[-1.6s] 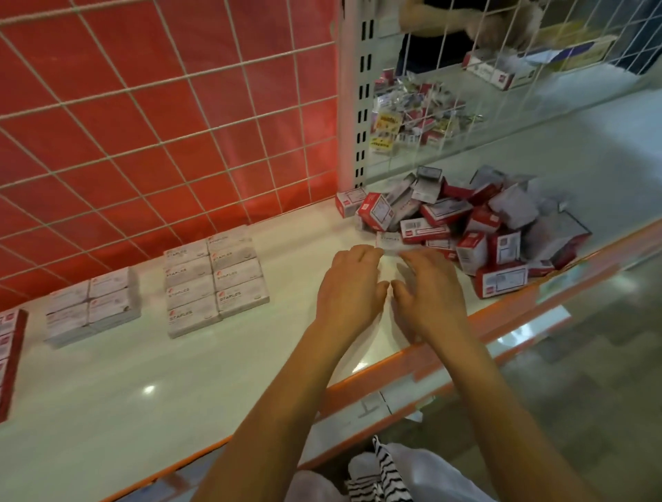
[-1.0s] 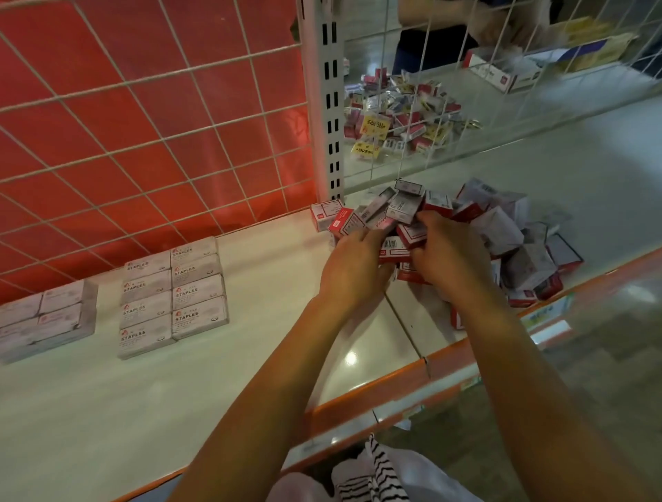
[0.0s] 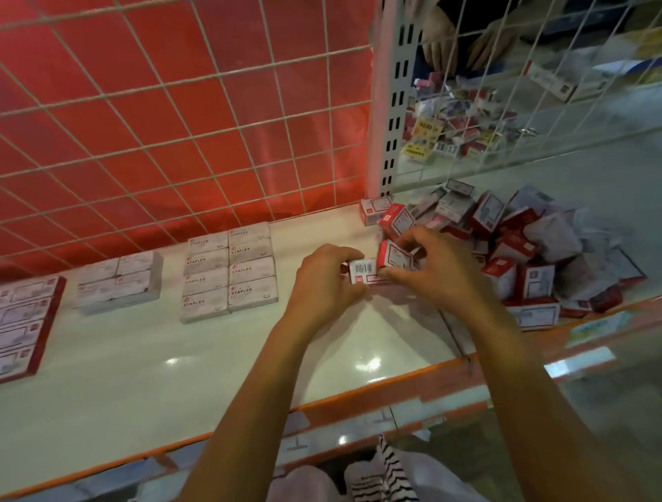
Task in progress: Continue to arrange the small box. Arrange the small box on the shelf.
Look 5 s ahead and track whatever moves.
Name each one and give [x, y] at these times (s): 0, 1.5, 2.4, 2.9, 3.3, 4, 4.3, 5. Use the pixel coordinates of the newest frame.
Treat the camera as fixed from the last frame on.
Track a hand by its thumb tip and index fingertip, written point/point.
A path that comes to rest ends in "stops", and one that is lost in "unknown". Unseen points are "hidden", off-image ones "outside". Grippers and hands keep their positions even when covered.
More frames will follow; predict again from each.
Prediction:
flat red and white staple box: [365, 271] [56, 354] outside outside outside outside outside outside
flat red and white staple box: [396, 258] [94, 326] outside [7, 291] outside outside stops
left hand: [373, 284]/[366, 255] [61, 368]/[61, 325] outside outside outside outside outside outside
right hand: [378, 273]/[393, 242] [129, 337]/[136, 295] [17, 293]/[21, 282] [50, 290]/[56, 286] [36, 292]/[41, 283] [18, 287]/[23, 262] outside outside

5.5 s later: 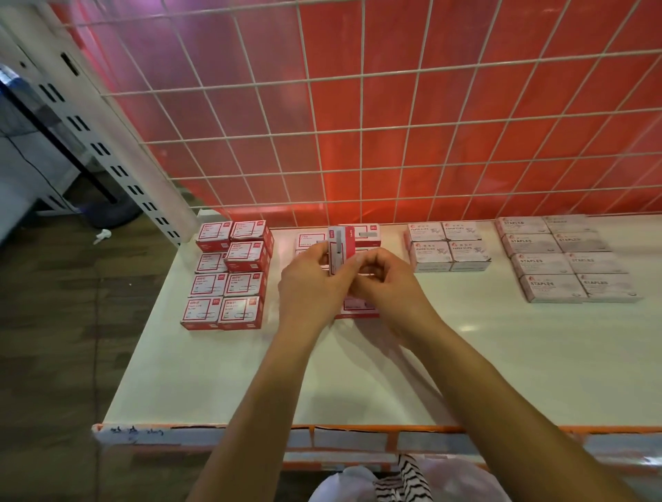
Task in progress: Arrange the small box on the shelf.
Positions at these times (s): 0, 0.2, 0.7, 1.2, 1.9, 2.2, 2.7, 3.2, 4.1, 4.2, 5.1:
flat red and white staple box: [341, 248] [334, 247] [321, 241] [323, 236] [324, 236] [324, 236] [323, 236] [323, 236] [311, 236] stops
flat red and white staple box: [364, 233] [364, 233] [364, 233] [364, 233] [355, 233] stops
left hand: [362, 246]/[343, 240] [353, 251]/[337, 240] [318, 248]/[316, 230] [306, 242]/[311, 236] [316, 250]/[326, 235] [319, 242]/[326, 231] [319, 243]/[326, 232] [319, 245]/[325, 233] [500, 249]/[505, 224] [544, 255]/[542, 226] outside
right hand: [344, 271]/[345, 263] [345, 276]/[344, 264] [356, 287]/[359, 266] [364, 287]/[370, 266] [365, 244]/[364, 231] [352, 243]/[358, 240] [353, 242]/[347, 230] [352, 244]/[347, 226] [507, 261]/[508, 227] [550, 264]/[551, 231] outside

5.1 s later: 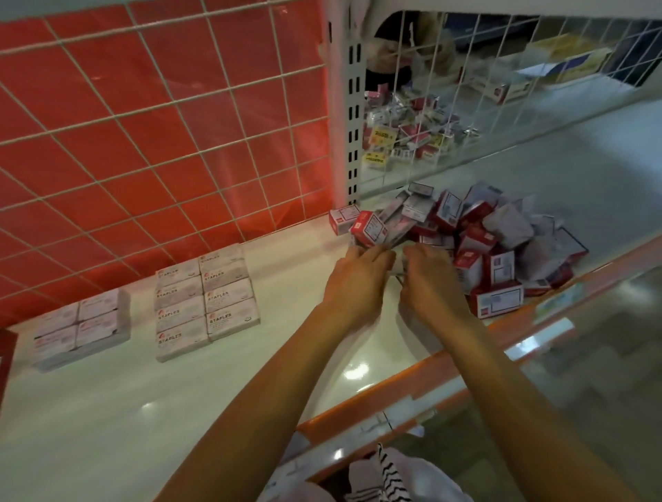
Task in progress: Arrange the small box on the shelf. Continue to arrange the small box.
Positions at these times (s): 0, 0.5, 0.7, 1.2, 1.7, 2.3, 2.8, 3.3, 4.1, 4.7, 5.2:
white staples box: [397, 263] [379, 279] [366, 294] [347, 303] [311, 324] [211, 358] [128, 394] [146, 387] [165, 383] [169, 370] [171, 359]
small red and white box: hidden [394, 276] [393, 278] [391, 284] [356, 309] [266, 335] [197, 382] [211, 384] [232, 366] [231, 360] [227, 357]
left hand: [381, 278]/[393, 260] [370, 283]/[375, 263] [358, 299]/[358, 272] [342, 314]/[333, 294] [302, 334]/[294, 308] [193, 379]/[196, 339] [108, 420]/[110, 380] [129, 410]/[128, 370] [163, 388]/[151, 385] [161, 390]/[150, 361] [160, 378]/[150, 326]
right hand: [408, 277]/[403, 255] [403, 292]/[389, 262] [397, 297]/[381, 262] [402, 291]/[388, 280] [365, 315]/[349, 283] [270, 346]/[253, 314] [203, 397]/[186, 359] [210, 405]/[201, 359] [231, 388]/[223, 344] [230, 383]/[221, 337] [226, 377]/[215, 336]

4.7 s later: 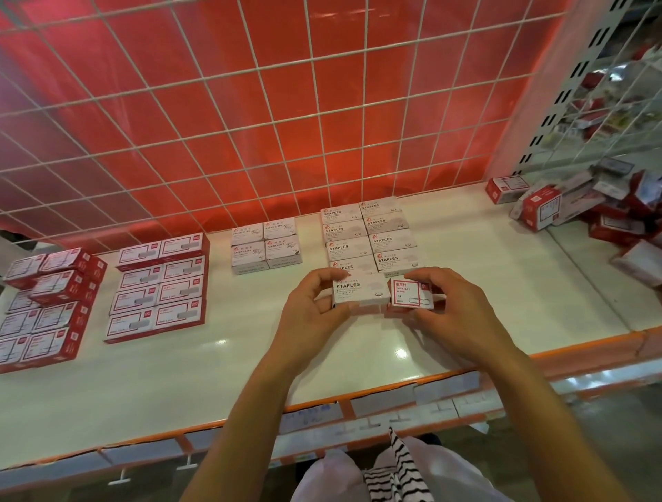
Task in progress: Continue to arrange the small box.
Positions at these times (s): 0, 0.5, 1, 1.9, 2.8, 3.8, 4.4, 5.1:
white staples box: [360, 290] [359, 281] [362, 291] [341, 210] stops
small red and white box: [411, 294] [407, 290] [409, 293] [399, 287] [386, 286] [263, 322] [93, 358] outside
left hand: [354, 304]/[348, 277] [351, 295]/[346, 248] [347, 303]/[343, 269] [333, 218]/[329, 205] [341, 220]/[337, 191] [270, 335]/[271, 297] [119, 362]/[123, 318] outside
right hand: [407, 313]/[403, 272] [403, 308]/[398, 270] [405, 308]/[400, 272] [393, 303]/[388, 270] [381, 303]/[377, 269] [274, 333]/[265, 295] [153, 370]/[151, 320] [83, 366]/[84, 341]

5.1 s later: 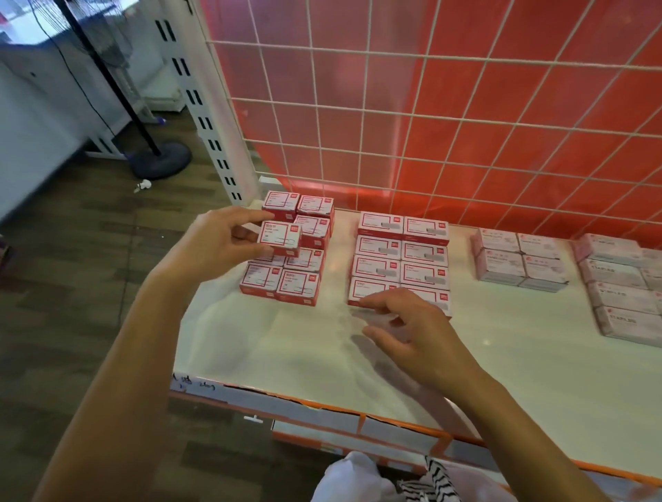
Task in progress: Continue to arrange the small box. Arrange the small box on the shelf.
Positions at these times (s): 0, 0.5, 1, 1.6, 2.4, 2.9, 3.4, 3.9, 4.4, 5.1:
small red and white box: [279, 237] [268, 226] [274, 225] [275, 223] [278, 223] [278, 224] [275, 224] [275, 224] [275, 224] hidden
left hand: [276, 249]/[283, 212] [266, 237]/[270, 209] [267, 230]/[259, 203] [286, 243]/[294, 199] [294, 242]/[289, 197] [283, 234]/[282, 184] [278, 231]/[270, 181] [330, 253]/[330, 184] [530, 284]/[565, 219] outside
right hand: [359, 325]/[353, 298] [340, 268]/[340, 236] [308, 245]/[317, 186] [309, 249]/[308, 198] [315, 249]/[312, 203] [313, 251]/[312, 203] [326, 260]/[331, 203] [359, 270]/[372, 207] [529, 298]/[558, 229] outside

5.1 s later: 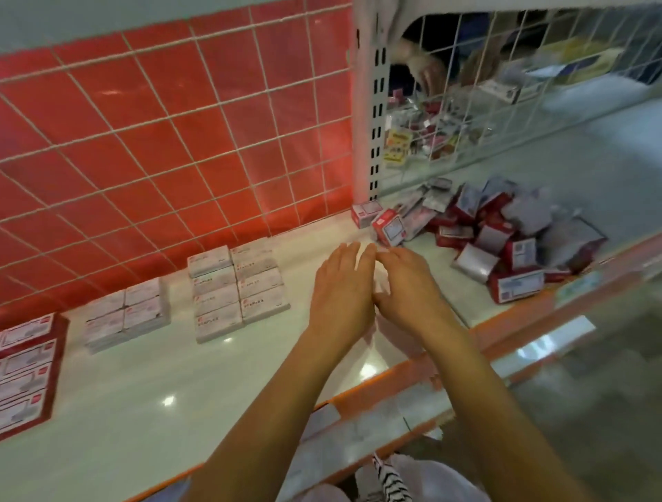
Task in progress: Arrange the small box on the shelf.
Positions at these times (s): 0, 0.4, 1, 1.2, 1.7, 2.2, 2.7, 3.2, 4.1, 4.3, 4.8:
small red and white box: [476, 263] [479, 260] [486, 268] [466, 264] [433, 280] [430, 285] [429, 291] [371, 306] outside outside outside
flat red and white staple box: [517, 286] [518, 285] [520, 283] [505, 284] [473, 282] [472, 281] [470, 280] [426, 279] [68, 499] outside outside
left hand: [366, 283]/[370, 235] [460, 286]/[456, 238] [476, 286]/[486, 250] [463, 287]/[461, 262] [443, 298]/[428, 261] [438, 299]/[426, 259] [426, 317]/[427, 259] [383, 319]/[365, 285] [105, 500]/[73, 464] outside/[27, 485] [8, 485]/[5, 438]
right hand: [373, 286]/[374, 248] [486, 268]/[479, 251] [532, 293]/[526, 264] [512, 289]/[510, 269] [478, 279]/[480, 260] [476, 295]/[477, 265] [470, 294]/[476, 265] [427, 289]/[431, 260] [110, 483]/[133, 428] outside/[75, 459] [16, 464]/outside

